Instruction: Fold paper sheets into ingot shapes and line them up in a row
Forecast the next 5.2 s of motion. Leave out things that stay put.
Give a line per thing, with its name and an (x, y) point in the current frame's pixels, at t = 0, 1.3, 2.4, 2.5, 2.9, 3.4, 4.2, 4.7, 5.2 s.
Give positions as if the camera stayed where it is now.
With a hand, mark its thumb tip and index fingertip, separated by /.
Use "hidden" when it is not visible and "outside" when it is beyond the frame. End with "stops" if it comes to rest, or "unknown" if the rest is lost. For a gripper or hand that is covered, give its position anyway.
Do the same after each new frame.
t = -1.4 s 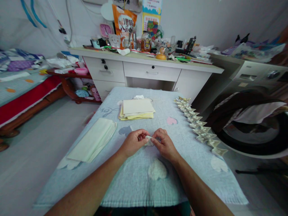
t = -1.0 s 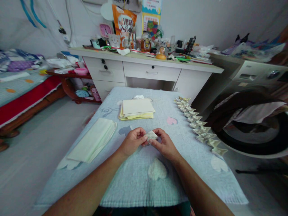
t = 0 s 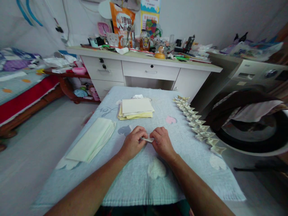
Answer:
left hand: (144, 140)/(147, 140) (145, 141)/(145, 145) (145, 141)/(141, 143) stops
right hand: (155, 139)/(150, 139) (151, 142)/(151, 144) (150, 141)/(153, 143) (150, 141)/(153, 143) (150, 142)/(153, 143) (150, 140)/(153, 143) (150, 144)/(151, 144) (152, 141)/(153, 142) (152, 142)/(152, 143)

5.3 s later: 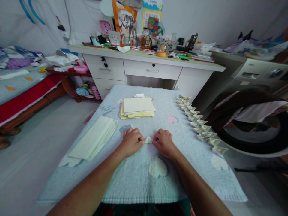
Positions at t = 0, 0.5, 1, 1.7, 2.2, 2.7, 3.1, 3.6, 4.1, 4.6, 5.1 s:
small folded cream paper: (148, 140) (148, 140) (148, 140) (147, 140) (150, 137) (149, 136) (149, 137) (150, 139) (150, 135) (152, 134) (151, 138)
left hand: (143, 142)/(143, 144) (142, 139)/(142, 143) (143, 141)/(144, 138) (143, 141)/(146, 141) (148, 137)/(148, 137) (148, 136)/(147, 138) (147, 136)/(146, 138) (148, 137)/(147, 140) (148, 133)/(148, 137) (149, 135)/(149, 137) (150, 136)/(150, 139)
right hand: (154, 141)/(154, 143) (154, 139)/(154, 142) (153, 140)/(155, 142) (150, 142)/(151, 141) (151, 143)/(151, 137) (151, 137)/(153, 143) (151, 136)/(152, 142) (148, 139)/(151, 143) (146, 141)/(148, 144) (149, 140)/(151, 143) (151, 135)/(153, 142)

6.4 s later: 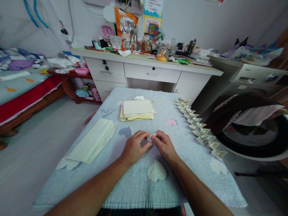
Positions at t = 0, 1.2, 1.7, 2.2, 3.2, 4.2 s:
small folded cream paper: (152, 137) (149, 138) stops
left hand: (150, 144)/(151, 137) (148, 141)/(150, 133) (147, 138)/(147, 132) (150, 142)/(147, 134) (151, 143)/(147, 148) (148, 142)/(148, 138)
right hand: (152, 137)/(154, 142) (152, 140)/(151, 136) (153, 143)/(148, 139) (150, 139)/(152, 142) (150, 140)/(151, 143) (149, 142)/(151, 146)

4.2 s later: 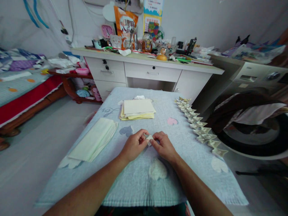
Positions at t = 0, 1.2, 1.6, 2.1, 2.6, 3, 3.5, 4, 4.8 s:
left hand: (149, 141)/(149, 136) (147, 143)/(150, 141) (147, 143)/(149, 140) (148, 142)/(149, 143) (148, 141)/(148, 143) (148, 141)/(148, 142) (147, 140)/(147, 142) stops

